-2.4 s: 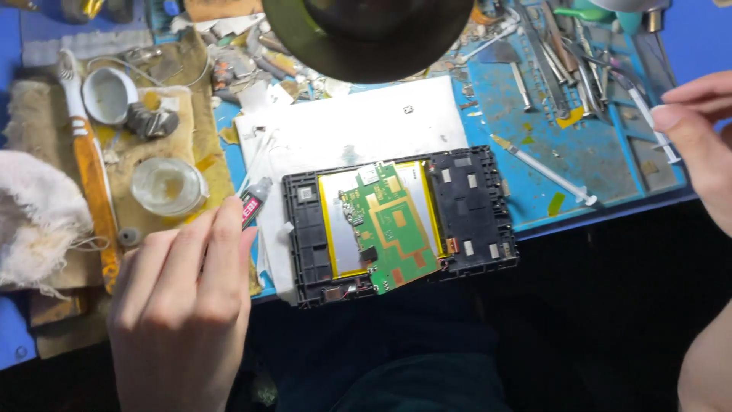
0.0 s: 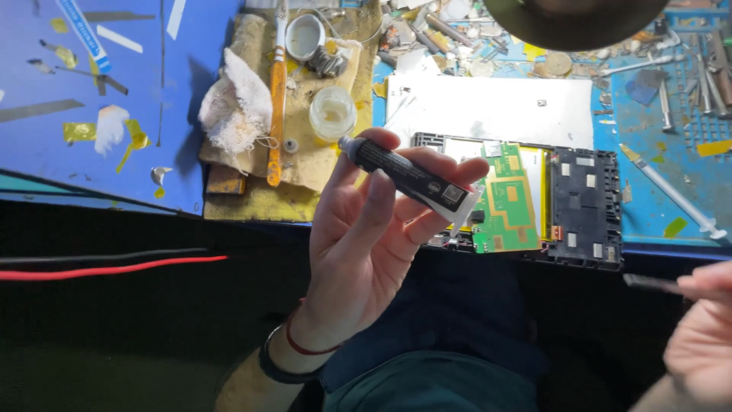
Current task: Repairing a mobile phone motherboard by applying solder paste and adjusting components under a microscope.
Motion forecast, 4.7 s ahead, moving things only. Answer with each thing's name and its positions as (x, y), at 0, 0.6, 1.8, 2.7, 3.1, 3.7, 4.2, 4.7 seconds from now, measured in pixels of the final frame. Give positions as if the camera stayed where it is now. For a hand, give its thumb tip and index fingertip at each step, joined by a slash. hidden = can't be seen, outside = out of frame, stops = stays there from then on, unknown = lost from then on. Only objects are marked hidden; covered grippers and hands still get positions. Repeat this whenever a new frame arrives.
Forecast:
black solder paste syringe tube: (412, 180) (577, 199) (608, 210) (389, 193) (414, 176) (422, 165) stops
dark metal tweezers: (675, 286) (667, 249) (714, 264) (707, 175) (643, 181) (630, 184) (622, 186) (595, 182)
left hand: (378, 182)/(400, 145) (547, 198)/(561, 176) (592, 205)/(601, 190) (410, 197)/(410, 156) (429, 182)/(425, 145) (438, 164)/(438, 137) (432, 150)/(442, 135) (433, 153)/(446, 140)
right hand: outside/(721, 261) (706, 264)/(727, 262) (701, 250)/(673, 292) (710, 222)/(694, 231) (675, 189)/(648, 171) unknown

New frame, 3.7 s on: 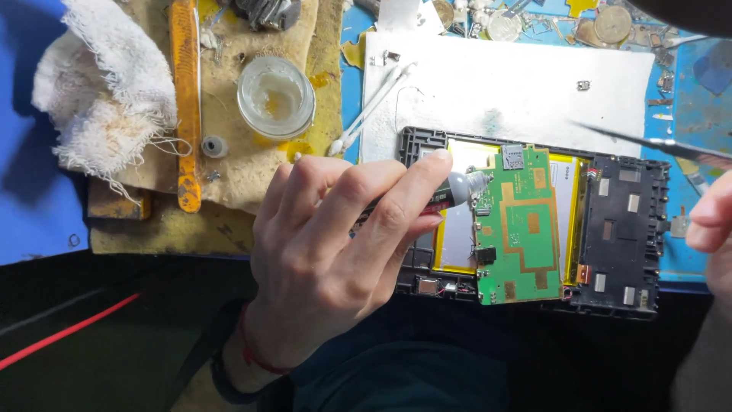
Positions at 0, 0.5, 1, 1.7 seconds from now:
dark metal tweezers: (656, 183) (639, 178) (621, 184) (613, 186)
left hand: (441, 200)/(443, 155) (431, 173)/(449, 152) stops

